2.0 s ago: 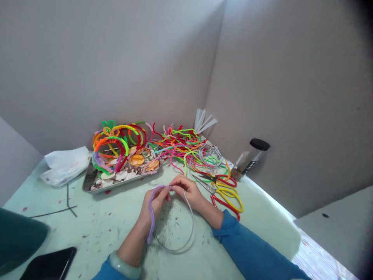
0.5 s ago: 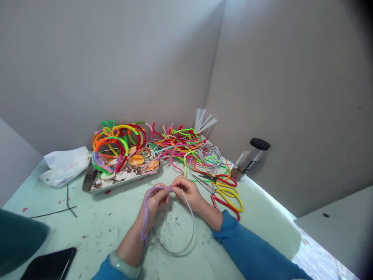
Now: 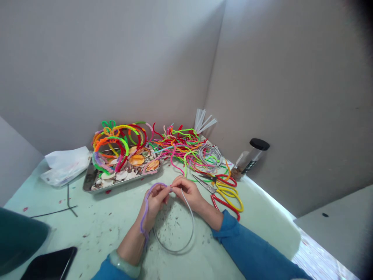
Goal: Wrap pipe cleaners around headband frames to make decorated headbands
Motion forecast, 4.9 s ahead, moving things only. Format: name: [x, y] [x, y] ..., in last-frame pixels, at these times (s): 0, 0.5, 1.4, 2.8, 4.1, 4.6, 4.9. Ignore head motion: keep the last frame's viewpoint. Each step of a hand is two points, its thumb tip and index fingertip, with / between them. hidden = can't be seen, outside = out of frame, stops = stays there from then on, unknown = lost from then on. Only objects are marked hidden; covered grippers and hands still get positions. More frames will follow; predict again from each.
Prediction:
thin gray headband frame: [175, 252] [176, 252] [176, 251] [177, 249] [162, 245] [156, 248] [162, 250]
purple pipe cleaner: [147, 205] [144, 205] [147, 206] [138, 191] [170, 227] [158, 219] [159, 219]
left hand: [171, 186]/[169, 194] [171, 187]/[168, 197] [171, 186]/[171, 196] [170, 190]/[174, 184] [170, 187]/[171, 189] [173, 189]/[174, 189] [174, 190]/[176, 189]

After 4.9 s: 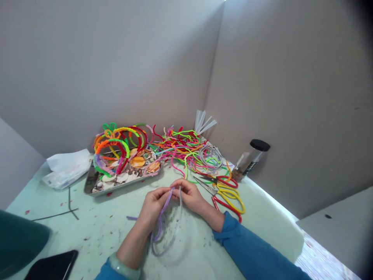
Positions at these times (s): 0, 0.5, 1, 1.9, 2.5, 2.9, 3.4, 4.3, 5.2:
thin gray headband frame: [163, 253] [174, 254] [171, 251] [169, 257] [165, 259] [172, 256] [174, 258] [176, 247] [174, 256]
purple pipe cleaner: [160, 222] [165, 221] [151, 199] [142, 192] [146, 185] [150, 181] [148, 182] [156, 171] [158, 171]
left hand: [175, 192]/[177, 191] [174, 189]/[176, 195] [153, 179]/[173, 191] [171, 187]/[172, 190] [169, 186]/[170, 199] [170, 187]/[169, 197] [172, 187]/[169, 192] [171, 188]/[171, 190] [173, 191]/[174, 196]

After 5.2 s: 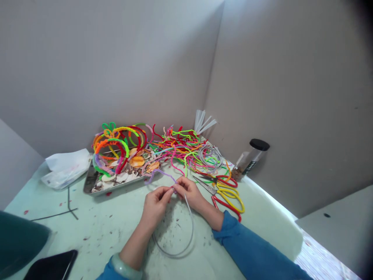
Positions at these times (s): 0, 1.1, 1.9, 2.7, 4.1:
thin gray headband frame: [174, 255] [168, 251] [166, 250] [165, 248] outside
purple pipe cleaner: [157, 170] [164, 166] [177, 167] [177, 167] [142, 127]
left hand: [173, 190]/[174, 195] [170, 189]/[169, 197] [170, 189]/[170, 196] [169, 186]/[168, 193] [137, 173]/[140, 175]
right hand: [174, 185]/[177, 189] [171, 192]/[172, 190] [171, 191]/[172, 190] [173, 188]/[173, 188] [184, 180]/[180, 177]

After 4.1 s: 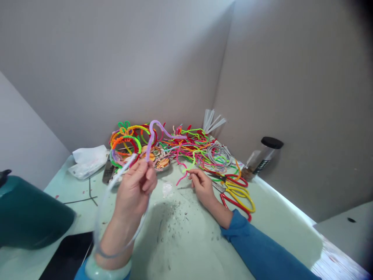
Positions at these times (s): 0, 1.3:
thin gray headband frame: [107, 256] [179, 244]
purple pipe cleaner: [156, 122] [202, 171]
left hand: [150, 163]/[153, 165] [181, 190]/[183, 197]
right hand: [192, 175]/[189, 173] [179, 187]/[179, 188]

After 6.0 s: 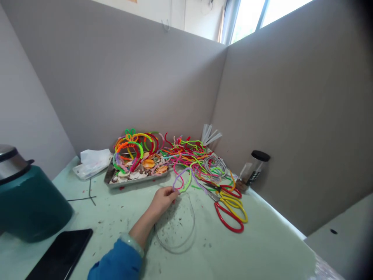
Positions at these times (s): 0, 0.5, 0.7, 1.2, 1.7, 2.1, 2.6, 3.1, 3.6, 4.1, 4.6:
thin gray headband frame: [174, 248] [176, 249] [176, 249] [171, 246] [169, 238] [171, 233] [172, 230] [172, 229] [173, 229] [167, 229] [167, 233]
purple pipe cleaner: [188, 169] [187, 169] [187, 169] [175, 165] [179, 161] [186, 164] [183, 163] [179, 167] [177, 166] [176, 162] [177, 162]
left hand: [181, 191]/[177, 199] [180, 191]/[176, 200] [180, 191]/[176, 200] [176, 188]/[175, 196] [177, 186]/[173, 195] [174, 181]/[172, 187] [172, 180]/[169, 187] [171, 181]/[170, 186] [172, 181]/[170, 186] [173, 181]/[170, 188] [175, 185]/[173, 191]

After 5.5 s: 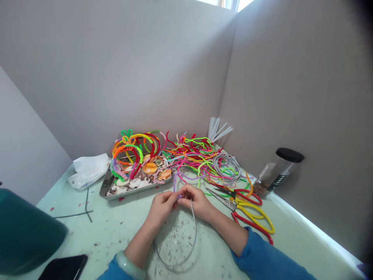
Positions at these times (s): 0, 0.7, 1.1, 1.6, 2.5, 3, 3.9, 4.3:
purple pipe cleaner: [177, 173] [167, 169] [170, 170] [171, 169] [174, 170] [167, 169] [176, 172] [177, 172]
left hand: [180, 192]/[177, 207] [180, 195]/[178, 200] stops

